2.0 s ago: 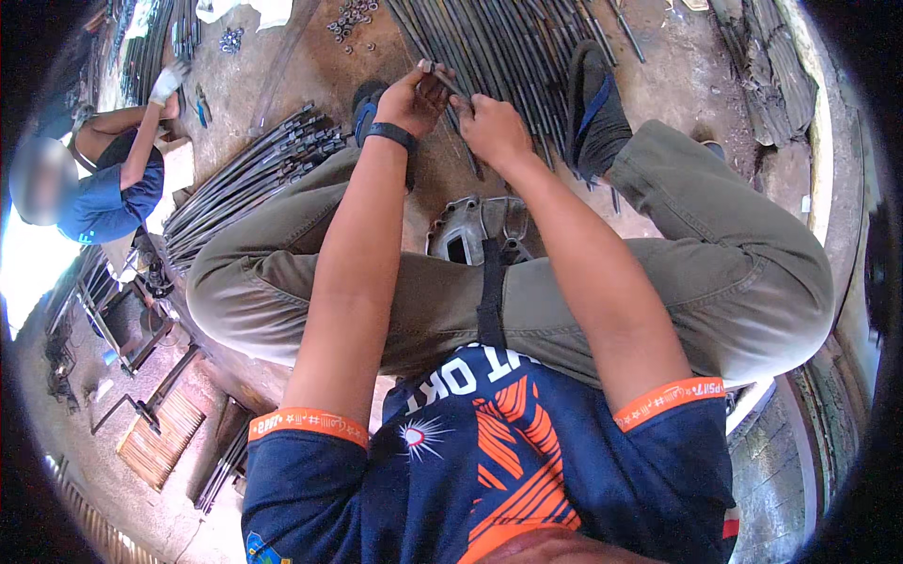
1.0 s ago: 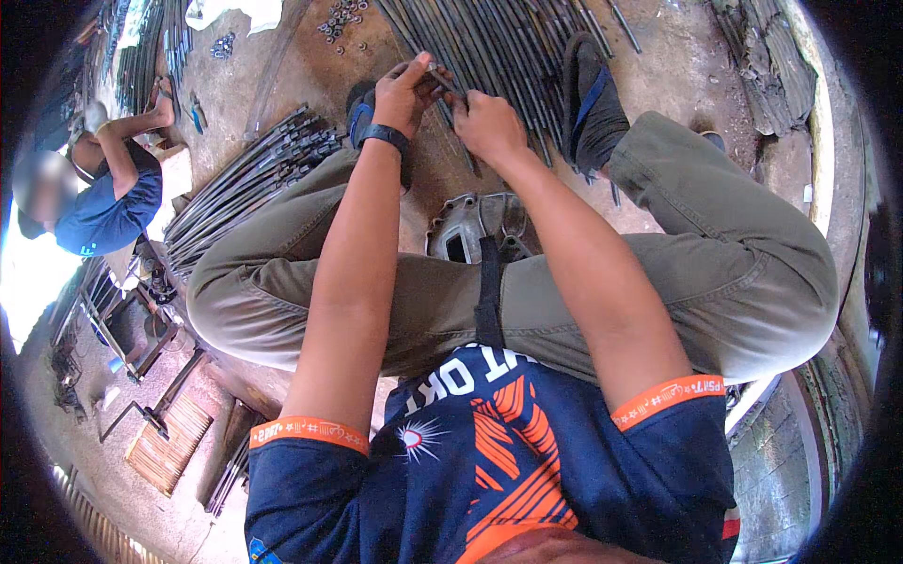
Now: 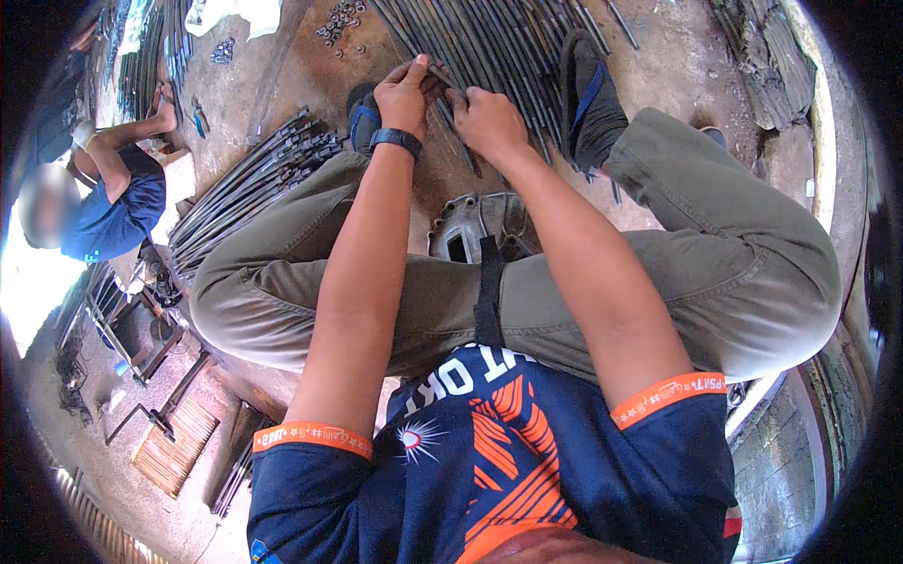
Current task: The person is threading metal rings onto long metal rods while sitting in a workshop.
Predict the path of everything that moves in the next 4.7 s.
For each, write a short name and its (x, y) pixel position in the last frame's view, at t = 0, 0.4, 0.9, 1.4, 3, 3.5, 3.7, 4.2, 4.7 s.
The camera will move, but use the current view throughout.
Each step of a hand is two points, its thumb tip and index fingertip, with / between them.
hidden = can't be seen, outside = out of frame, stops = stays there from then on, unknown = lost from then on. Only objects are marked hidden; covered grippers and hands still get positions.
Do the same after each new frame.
left hand: (421, 58)/(426, 61) (424, 57)/(421, 65) (418, 60)/(417, 63) (422, 62)/(423, 57) (421, 59)/(426, 61) (420, 60)/(430, 64) (410, 63)/(411, 68) (397, 57)/(407, 61) (418, 62)/(429, 62)

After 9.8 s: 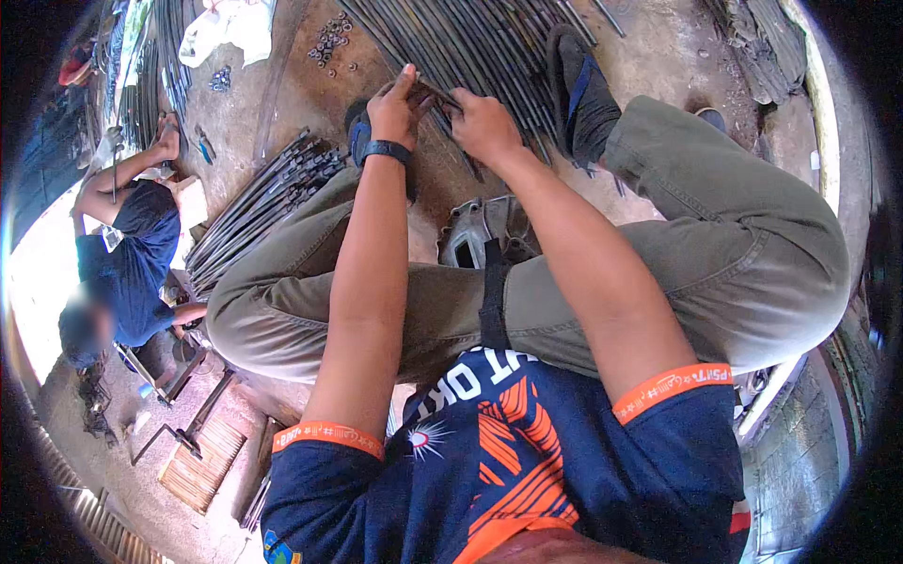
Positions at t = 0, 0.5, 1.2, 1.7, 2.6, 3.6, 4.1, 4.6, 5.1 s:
long dark threaded metal rod: (443, 96) (440, 97) (441, 94) (440, 94) (454, 96) (479, 99) (472, 103) stops
small metal nut ring: (415, 80) (413, 82) (417, 80) (419, 79) (430, 80) (465, 85) (457, 92) (455, 95) (460, 99)
left hand: (410, 72)/(412, 76) (411, 71)/(416, 78) (408, 74)/(412, 73) (409, 74)/(409, 71) (411, 92)/(420, 102) (439, 83)/(434, 90) (433, 104)/(433, 116) (446, 97)/(443, 95) (443, 95)/(437, 102)
right hand: (458, 117)/(454, 99) (455, 119)/(452, 103) (458, 119)/(452, 98) (458, 117)/(453, 101) (455, 107)/(460, 99) (467, 104)/(478, 94) (461, 110)/(469, 98) (465, 114)/(469, 107) (461, 110)/(473, 108)

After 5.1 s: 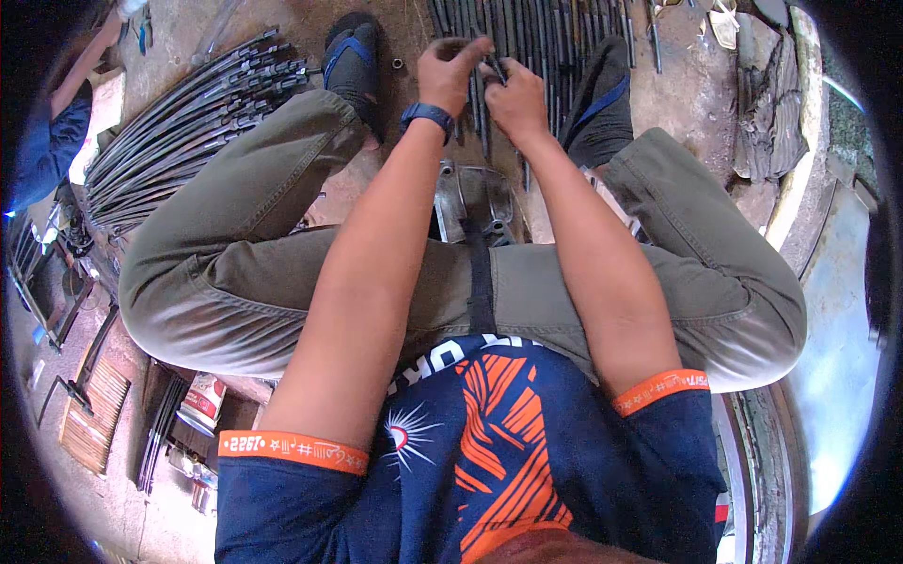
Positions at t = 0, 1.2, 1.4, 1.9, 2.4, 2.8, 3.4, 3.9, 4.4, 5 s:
long dark threaded metal rod: (498, 70) (497, 72) (490, 76) (470, 80) (489, 67) (498, 61) (494, 61) (495, 60) (494, 62) (455, 70)
small metal nut ring: (490, 56) (489, 58) (482, 62) (463, 69) (482, 54) (491, 48) (489, 48) (491, 49) (491, 53) (447, 58)
small metal nut ring: (398, 63) (398, 63) (406, 55) (426, 34) (459, 11) (474, 15) (474, 18) (473, 16) (440, 4) outside
left hand: (477, 45)/(458, 48) (432, 73)/(422, 73) (404, 72)/(394, 60) (424, 35)/(427, 31) (447, 6)/(456, 7) (465, 14)/(469, 13) (468, 12)/(466, 13) (472, 14)/(471, 10) (427, 4)/(424, 7) outside
right hand: (488, 68)/(497, 70) (482, 68)/(493, 69) (476, 77)/(490, 76) (461, 83)/(476, 85) (477, 67)/(488, 70) (491, 63)/(499, 66) (491, 64)/(497, 66) (490, 66)/(496, 69) (493, 71)/(495, 72) (447, 70)/(457, 76)

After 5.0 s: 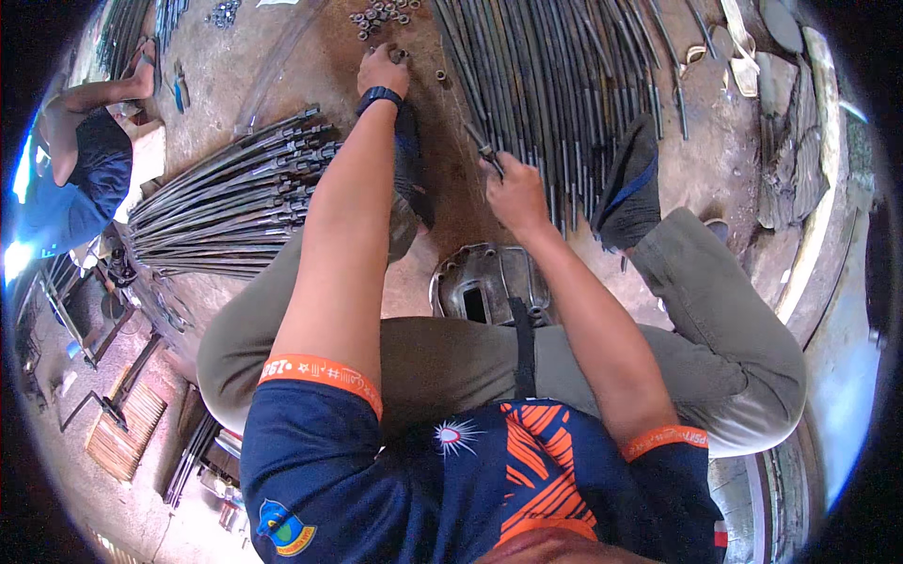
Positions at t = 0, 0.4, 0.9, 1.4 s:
long dark threaded metal rod: (495, 164) (503, 164) (514, 143) (522, 143)
small metal nut ring: (487, 151) (494, 152) (508, 131) (518, 130)
small metal nut ring: hidden (378, 49) (484, 88) (496, 91)
left hand: (399, 58)/(387, 48) (391, 49)/(374, 46) (479, 73)/(480, 79) (493, 74)/(494, 76)
right hand: (488, 165)/(497, 169) (494, 164)/(502, 167) (511, 153)/(517, 152) (523, 160)/(526, 154)

